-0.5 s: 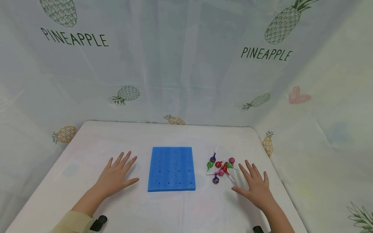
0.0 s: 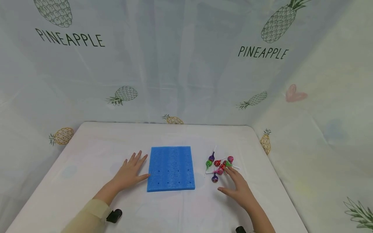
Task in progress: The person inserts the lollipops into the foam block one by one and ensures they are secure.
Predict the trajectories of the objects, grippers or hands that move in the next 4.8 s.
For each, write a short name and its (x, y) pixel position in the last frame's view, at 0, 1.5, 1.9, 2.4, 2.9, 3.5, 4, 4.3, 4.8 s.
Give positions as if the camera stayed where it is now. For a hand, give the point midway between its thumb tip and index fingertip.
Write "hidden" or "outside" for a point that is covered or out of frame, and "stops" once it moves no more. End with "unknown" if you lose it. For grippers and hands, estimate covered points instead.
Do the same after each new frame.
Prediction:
purple lollipop: (214, 179) (214, 179) (214, 179) (214, 176) (212, 173) (200, 167) (186, 163) (179, 161) (167, 160)
left hand: (147, 167) (156, 160) stops
right hand: (222, 180) (214, 181) (214, 181) (215, 178) (215, 175) (203, 169) (188, 165) (180, 163) (166, 162)

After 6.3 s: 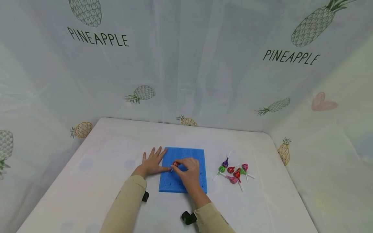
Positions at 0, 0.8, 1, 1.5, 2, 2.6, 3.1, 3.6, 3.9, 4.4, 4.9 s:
right hand: (172, 166) (171, 164) (170, 164) (170, 164) (170, 165) (169, 166) (176, 167) (198, 169) (210, 170) (221, 171) (221, 172)

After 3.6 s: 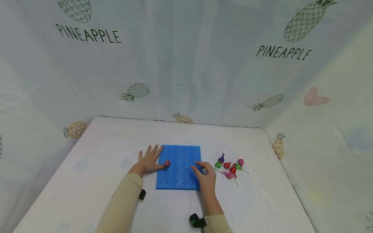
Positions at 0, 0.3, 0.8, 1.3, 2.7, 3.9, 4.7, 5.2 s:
green lollipop: (218, 165) (218, 165) (218, 165) (217, 166) (218, 168) (204, 159) (187, 158) (181, 157)
right hand: (195, 166) (206, 167) (217, 168) (217, 169) (216, 169) (204, 162) (186, 161) (180, 160)

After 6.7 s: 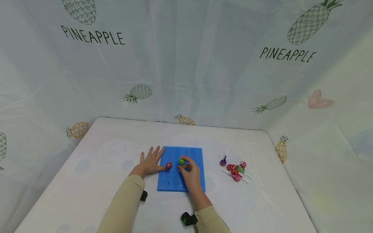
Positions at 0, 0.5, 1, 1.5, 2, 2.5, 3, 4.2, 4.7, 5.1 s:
right hand: (180, 164) (179, 165) (179, 164) (179, 165) (179, 166) (177, 167) (178, 167) (215, 168) (231, 175) (237, 178)

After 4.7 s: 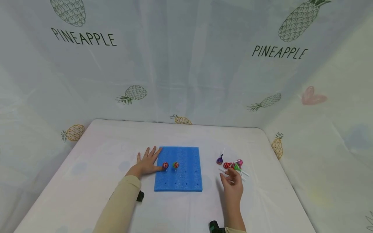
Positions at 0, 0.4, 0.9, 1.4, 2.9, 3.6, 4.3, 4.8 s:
pink lollipop: (233, 176) (233, 176) (232, 177) (231, 177) (215, 167) (200, 165) (194, 160) (193, 159)
right hand: (227, 174) (233, 176) (233, 178) (231, 178) (216, 169) (200, 166) (193, 162) (191, 161)

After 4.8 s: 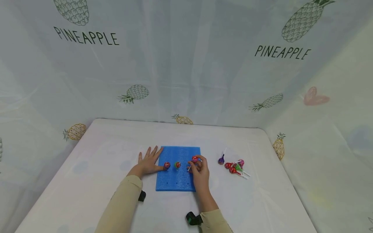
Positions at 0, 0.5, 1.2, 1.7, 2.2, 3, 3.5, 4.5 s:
pink lollipop: (195, 159) (194, 160) (192, 161) (190, 162) (188, 164) stops
right hand: (193, 161) (192, 163) (190, 164) (188, 165) (186, 166) (185, 166) (186, 166) (216, 164)

